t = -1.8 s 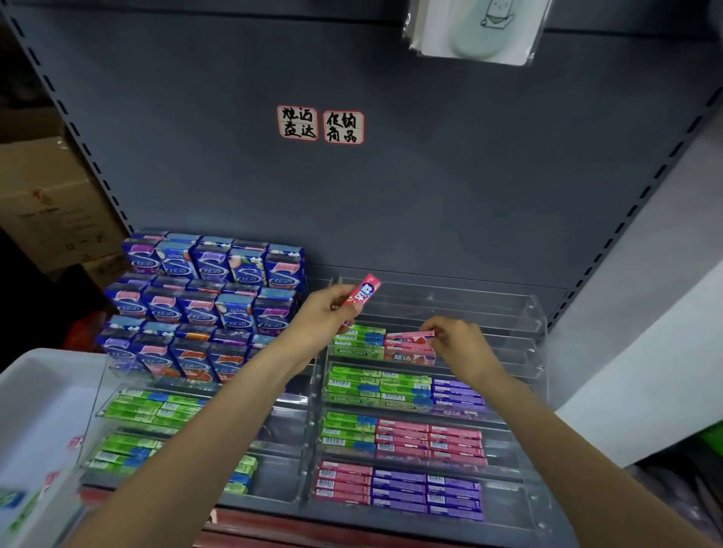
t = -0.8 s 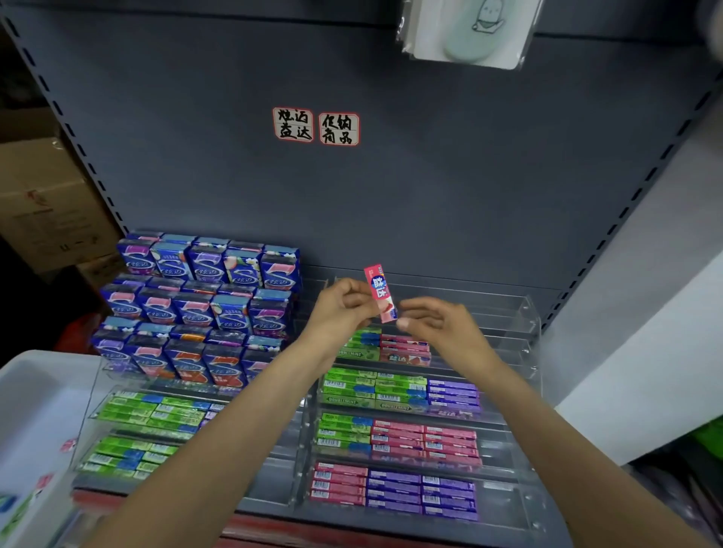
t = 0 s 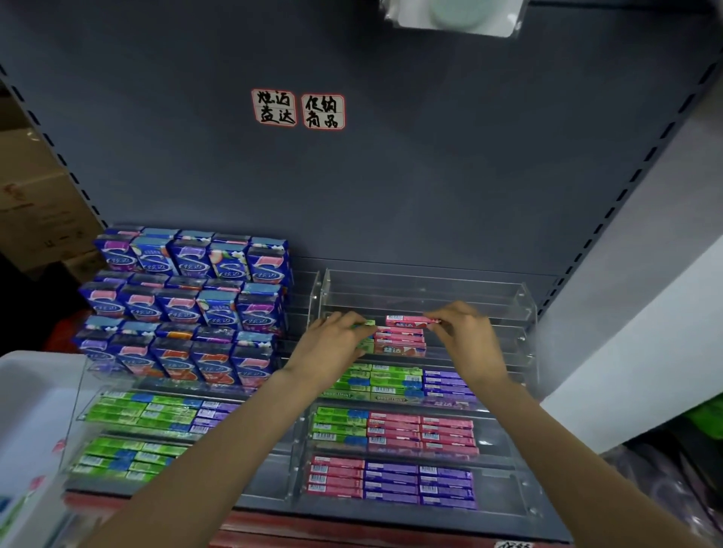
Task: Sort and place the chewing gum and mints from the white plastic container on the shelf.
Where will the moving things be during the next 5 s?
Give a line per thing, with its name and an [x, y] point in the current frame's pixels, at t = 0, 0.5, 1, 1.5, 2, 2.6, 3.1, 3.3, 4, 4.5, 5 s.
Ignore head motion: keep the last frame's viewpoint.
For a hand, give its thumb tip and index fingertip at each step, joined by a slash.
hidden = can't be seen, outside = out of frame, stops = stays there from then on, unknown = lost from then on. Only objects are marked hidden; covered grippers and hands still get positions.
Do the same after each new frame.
green Doublemint gum pack: hidden hidden hidden hidden outside hidden hidden hidden hidden [49, 494] outside
green Doublemint gum pack: hidden hidden hidden [8, 521] [8, 521] [8, 521] [7, 504] [1, 501] outside outside outside
white and pink Doublemint gum pack: hidden hidden hidden [29, 499] [29, 499] hidden hidden hidden [28, 496] [13, 484] [13, 484]
left hand: [366, 343]/[380, 316] [363, 343]/[380, 316] [371, 336]/[375, 311] [127, 413]/[131, 397] outside outside outside outside outside outside outside
right hand: [433, 324]/[427, 310] [423, 332]/[422, 320] [407, 344]/[410, 316] [178, 398]/[178, 385] outside [3, 524]/[23, 472] [22, 502]/[34, 480] [10, 501]/[23, 481] [17, 520]/[60, 477] [29, 507]/[41, 500] outside

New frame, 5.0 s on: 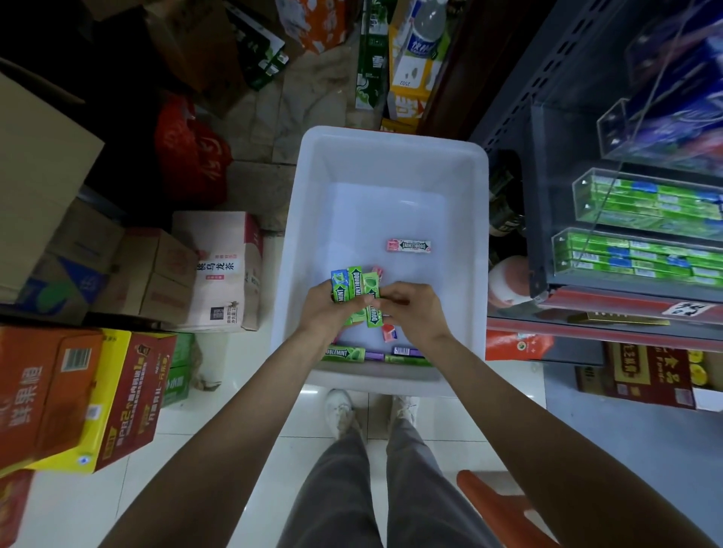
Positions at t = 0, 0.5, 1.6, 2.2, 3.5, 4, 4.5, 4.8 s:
green Doublemint gum pack: [407, 359] [401, 358] [707, 162] outside outside outside stops
green Doublemint gum pack: [372, 299] [357, 314] outside outside outside outside outside outside
green Doublemint gum pack: [356, 288] [341, 303] [621, 119] outside outside outside outside outside
green and blue gum pack: [340, 289] [326, 300] [605, 113] outside outside outside outside outside
left hand: [370, 299]/[366, 287] [355, 311]/[350, 302] [638, 140]/[627, 121] outside outside outside outside outside
right hand: [371, 302]/[374, 298] [395, 357]/[388, 347] outside outside outside outside outside outside

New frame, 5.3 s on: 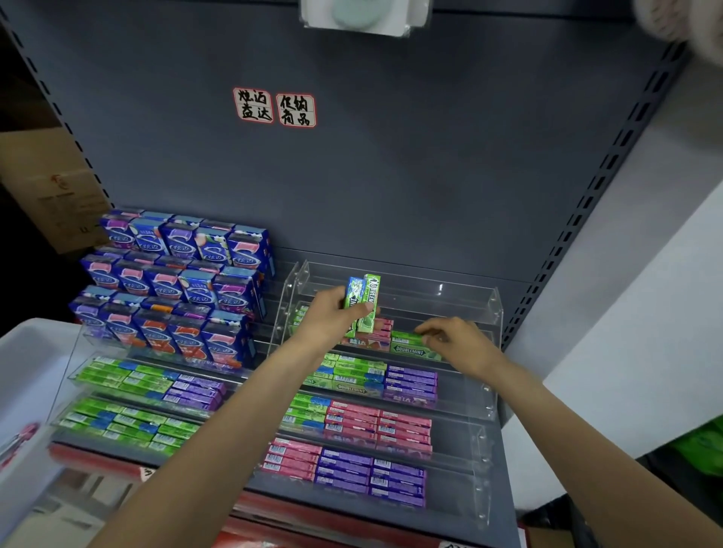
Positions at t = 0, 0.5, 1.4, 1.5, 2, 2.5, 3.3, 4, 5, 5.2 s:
green Doublemint gum pack: [369, 302] [406, 321] [418, 334] [417, 334] [406, 333] [418, 333] [418, 333] [418, 333] hidden hidden
green and blue gum pack: [354, 297] [389, 311] [367, 312] [366, 313] [363, 314] [400, 319] [430, 324] [411, 327] hidden hidden
left hand: [371, 302]/[375, 299] [406, 322]/[411, 316] [382, 310]/[387, 311] [382, 310]/[387, 311] [372, 308]/[383, 308] [405, 323]/[407, 314] [387, 341]/[401, 320] [387, 338]/[393, 317] outside outside
right hand: [422, 337]/[412, 328] [413, 309]/[407, 292] [419, 331]/[413, 314] [424, 331]/[418, 321] [411, 335]/[407, 324] [420, 315]/[415, 295] [447, 328]/[442, 317] [419, 343]/[422, 324] outside outside/[7, 398]

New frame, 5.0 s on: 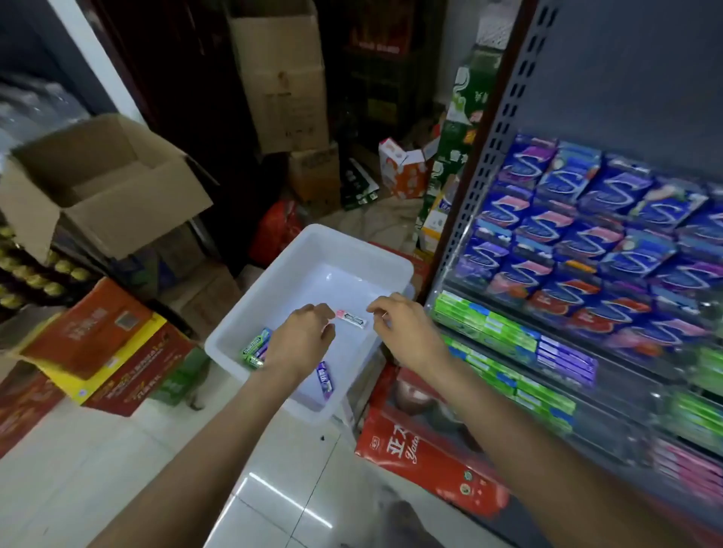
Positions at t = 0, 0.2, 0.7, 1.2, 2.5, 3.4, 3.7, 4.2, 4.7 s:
pink Extra gum pack: hidden hidden [264, 353] [264, 353] [264, 353] [290, 323] [314, 259] [608, 295] outside
pink Extra gum pack: hidden [319, 343] [319, 343] [317, 324] [243, 304] [252, 306] [291, 254] [539, 260] outside
white and pink Doublemint gum pack: [351, 319] [351, 319] [339, 311] [333, 318] [251, 311] [258, 309] [299, 259] [569, 278] outside
white and pink Doublemint gum pack: hidden [314, 329] [314, 329] [312, 314] hidden [253, 325] [321, 323] [493, 319] outside
left hand: [328, 322]/[330, 315] [296, 325]/[298, 314] [315, 348]/[309, 321] [315, 325]/[301, 317] [255, 307]/[257, 306] [261, 308]/[264, 302] [302, 261]/[304, 255] [578, 277]/[577, 268] outside
right hand: [377, 315]/[367, 307] [345, 314]/[341, 303] [338, 327]/[340, 307] [323, 324]/[342, 311] [260, 324]/[258, 306] [297, 330]/[301, 329] [318, 275]/[323, 272] [602, 308]/[615, 303] outside

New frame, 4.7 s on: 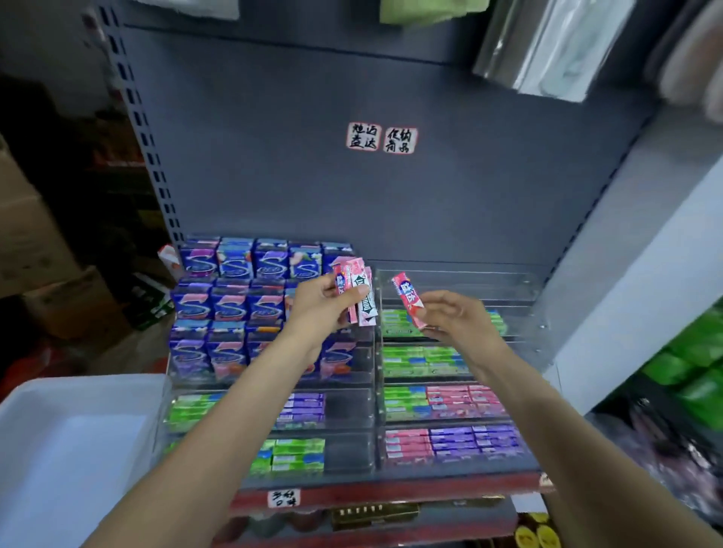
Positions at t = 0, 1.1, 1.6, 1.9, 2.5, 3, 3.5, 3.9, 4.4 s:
pink Extra gum pack: [341, 285] [356, 256] [365, 249] [383, 248] [360, 253] [358, 260] [362, 260] [381, 261] [377, 259]
white and pink Doublemint gum pack: [361, 290] [391, 250] [399, 244] [417, 238] [424, 256] [407, 274] [407, 276] [429, 267] [429, 267]
white and pink Doublemint gum pack: [368, 311] [402, 267] [412, 259] [425, 256] [404, 248] [400, 254] [405, 253] [425, 257] [443, 247]
left hand: [367, 286]/[362, 282] [375, 254]/[373, 248] [386, 248]/[381, 244] [402, 245]/[397, 238] [379, 254]/[376, 246] [377, 260]/[370, 252] [381, 260]/[373, 253] [399, 268]/[394, 255] [395, 260]/[391, 254]
right hand: [416, 315]/[416, 304] [405, 289]/[397, 286] [400, 259]/[392, 254] [400, 260]/[395, 246] [415, 261]/[418, 255] [412, 273]/[411, 270] [422, 276]/[416, 275] [415, 247]/[406, 244] [430, 257]/[431, 249]

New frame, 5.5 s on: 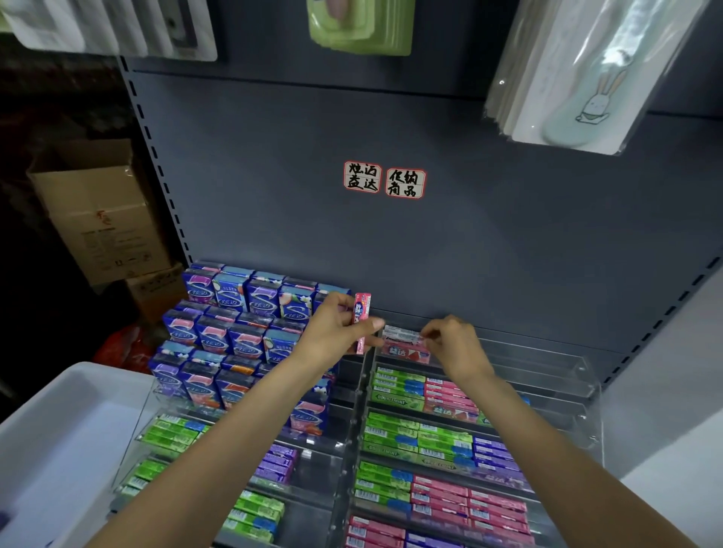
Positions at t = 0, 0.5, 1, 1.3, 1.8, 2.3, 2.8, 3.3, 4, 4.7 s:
pink Extra gum pack: [360, 318] [412, 320] [435, 327] [406, 337] [407, 344] [406, 344] [385, 346] [385, 346] hidden hidden
purple Extra gum pack: hidden hidden hidden hidden hidden hidden hidden outside outside [71, 504]
bunch of green and purple gum packs: outside outside outside outside outside outside outside outside outside [59, 511]
left hand: [380, 320]/[366, 306] [409, 329]/[406, 317] [387, 338]/[388, 322] [381, 361]/[385, 317] [378, 359]/[388, 315] [378, 362]/[387, 319] [356, 352]/[357, 334] [9, 460]/[25, 448] outside [31, 516]/[51, 471]
right hand: [428, 337]/[422, 334] [423, 311]/[420, 300] [434, 322]/[430, 311] [418, 333]/[409, 325] [430, 335]/[426, 326] [426, 353]/[421, 337] [394, 351]/[382, 343] [71, 442]/[67, 437] [22, 544]/[54, 488] [72, 505]/[93, 492]

